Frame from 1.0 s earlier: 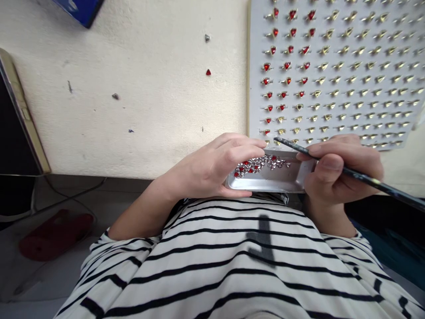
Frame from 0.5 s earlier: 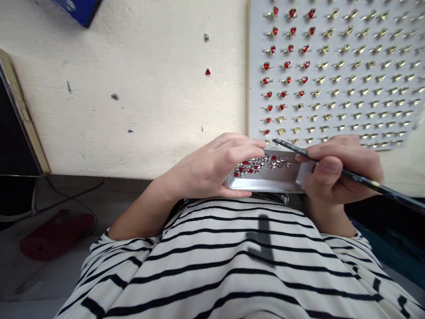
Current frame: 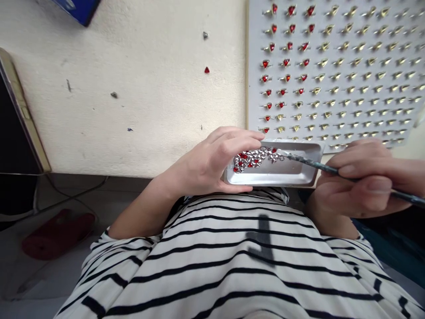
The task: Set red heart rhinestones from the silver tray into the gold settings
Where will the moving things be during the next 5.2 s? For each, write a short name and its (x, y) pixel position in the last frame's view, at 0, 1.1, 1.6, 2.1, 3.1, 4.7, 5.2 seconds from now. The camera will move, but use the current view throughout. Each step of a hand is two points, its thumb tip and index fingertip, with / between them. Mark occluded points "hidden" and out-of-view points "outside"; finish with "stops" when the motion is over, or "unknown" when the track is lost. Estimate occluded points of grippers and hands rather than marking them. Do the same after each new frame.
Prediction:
silver rectangular tray: (273, 163) (274, 165) (273, 165) (273, 165) (271, 165) (277, 163) (281, 172)
dark wax-tipped picker pen: (352, 177) (353, 178) (353, 180) (363, 153) (359, 150) hidden hidden
red heart rhinestone: hidden hidden (273, 152) (289, 120) (280, 117) stops
left hand: (252, 190)/(270, 147) (252, 186)/(270, 147) (251, 187)/(270, 146) (251, 187)/(271, 147) (253, 193)/(271, 148) (256, 193)/(267, 148) (257, 196)/(279, 163)
right hand: (380, 181)/(332, 172) (371, 178)/(333, 171) (365, 168)/(325, 158) (387, 155)/(350, 143) (360, 137)/(330, 129) unknown

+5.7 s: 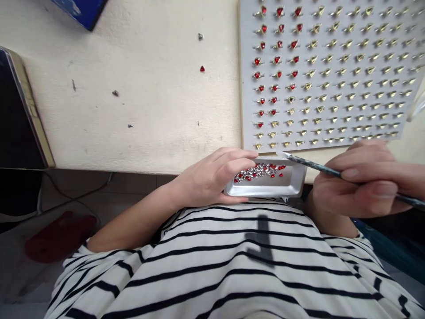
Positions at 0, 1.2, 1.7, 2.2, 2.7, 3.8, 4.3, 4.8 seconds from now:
silver rectangular tray: (266, 177) (263, 169) stops
dark wax-tipped picker pen: (355, 180) hidden (331, 169) (332, 169) (332, 171) hidden hidden (344, 167)
left hand: (247, 199)/(259, 168) (246, 188)/(249, 157) stops

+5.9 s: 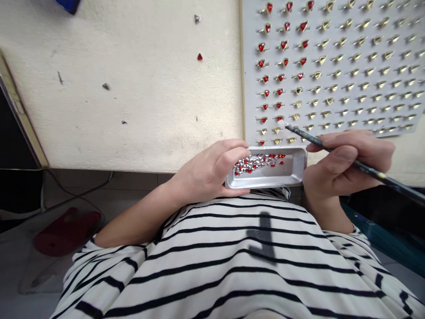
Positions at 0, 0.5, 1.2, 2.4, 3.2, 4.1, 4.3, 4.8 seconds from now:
dark wax-tipped picker pen: (354, 163) (350, 182) (344, 184) (369, 151) (370, 151) (356, 176) (356, 179) (356, 168)
right hand: (340, 151)/(319, 144) (354, 173)/(322, 172) (330, 173)/(308, 174) (389, 144)/(360, 143) (391, 144)/(359, 142) (335, 164)/(317, 168) (357, 169)/(324, 170) (357, 159)/(326, 157)

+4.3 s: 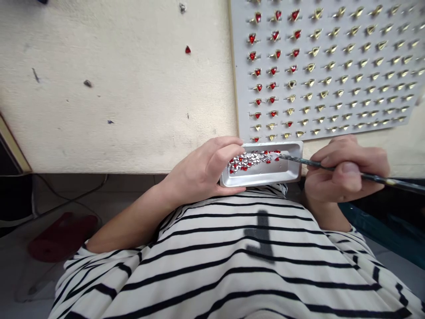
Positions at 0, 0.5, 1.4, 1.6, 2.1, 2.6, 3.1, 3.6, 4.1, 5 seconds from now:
dark wax-tipped picker pen: (352, 173) (352, 163) (352, 169) (351, 172) (349, 171) (352, 157) (353, 156) (353, 156) (352, 169) (343, 157)
red heart rhinestone: hidden hidden hidden (266, 153) (269, 150) (272, 127) stops
right hand: (353, 163)/(319, 165) (353, 153)/(322, 152) (366, 163)/(330, 161) (347, 161)/(319, 162) (361, 163)/(324, 163) (353, 147)/(323, 143) (360, 146)/(332, 135) (360, 146)/(331, 136) (359, 159)/(331, 161) (335, 145)/(310, 143)

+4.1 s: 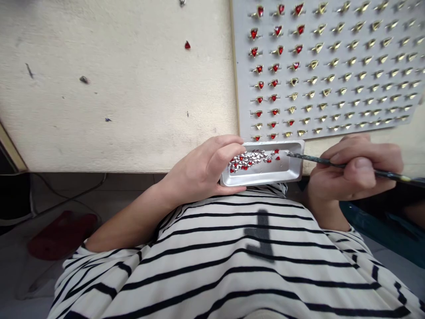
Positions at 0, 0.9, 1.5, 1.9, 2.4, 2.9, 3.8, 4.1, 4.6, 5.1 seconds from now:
dark wax-tipped picker pen: (355, 168) (346, 157) (347, 156) (360, 148) (372, 139) (373, 139) (369, 164) (362, 172) (367, 169) (385, 143)
red heart rhinestone: hidden (260, 127) (262, 126) (281, 114) (292, 110) stops
red heart rhinestone: hidden hidden hidden (280, 152) (280, 151) (280, 152) (280, 152) (279, 152) (287, 142) (301, 100)
right hand: (361, 159)/(333, 160) (338, 144)/(312, 142) (343, 144)/(313, 141) (383, 139)/(349, 127) (395, 127)/(357, 120) (395, 128)/(356, 119) (403, 159)/(356, 154) (370, 164)/(337, 166) (398, 166)/(352, 160) (396, 130)/(360, 122)

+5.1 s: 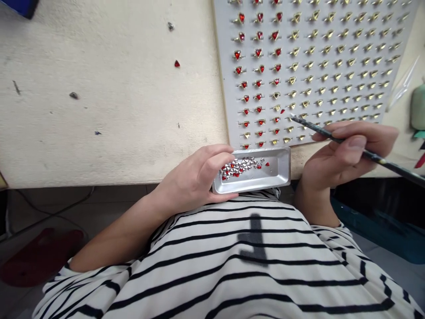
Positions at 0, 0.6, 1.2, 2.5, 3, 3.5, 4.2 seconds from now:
dark wax-tipped picker pen: (357, 148) (357, 147) (357, 145) (354, 145) (354, 146) (355, 148) (338, 184)
right hand: (364, 137)/(335, 130) (356, 131)/(329, 131) (355, 128)/(329, 124) (349, 128)/(325, 120) (352, 132)/(327, 124) (360, 134)/(336, 125) (320, 175)/(301, 178)

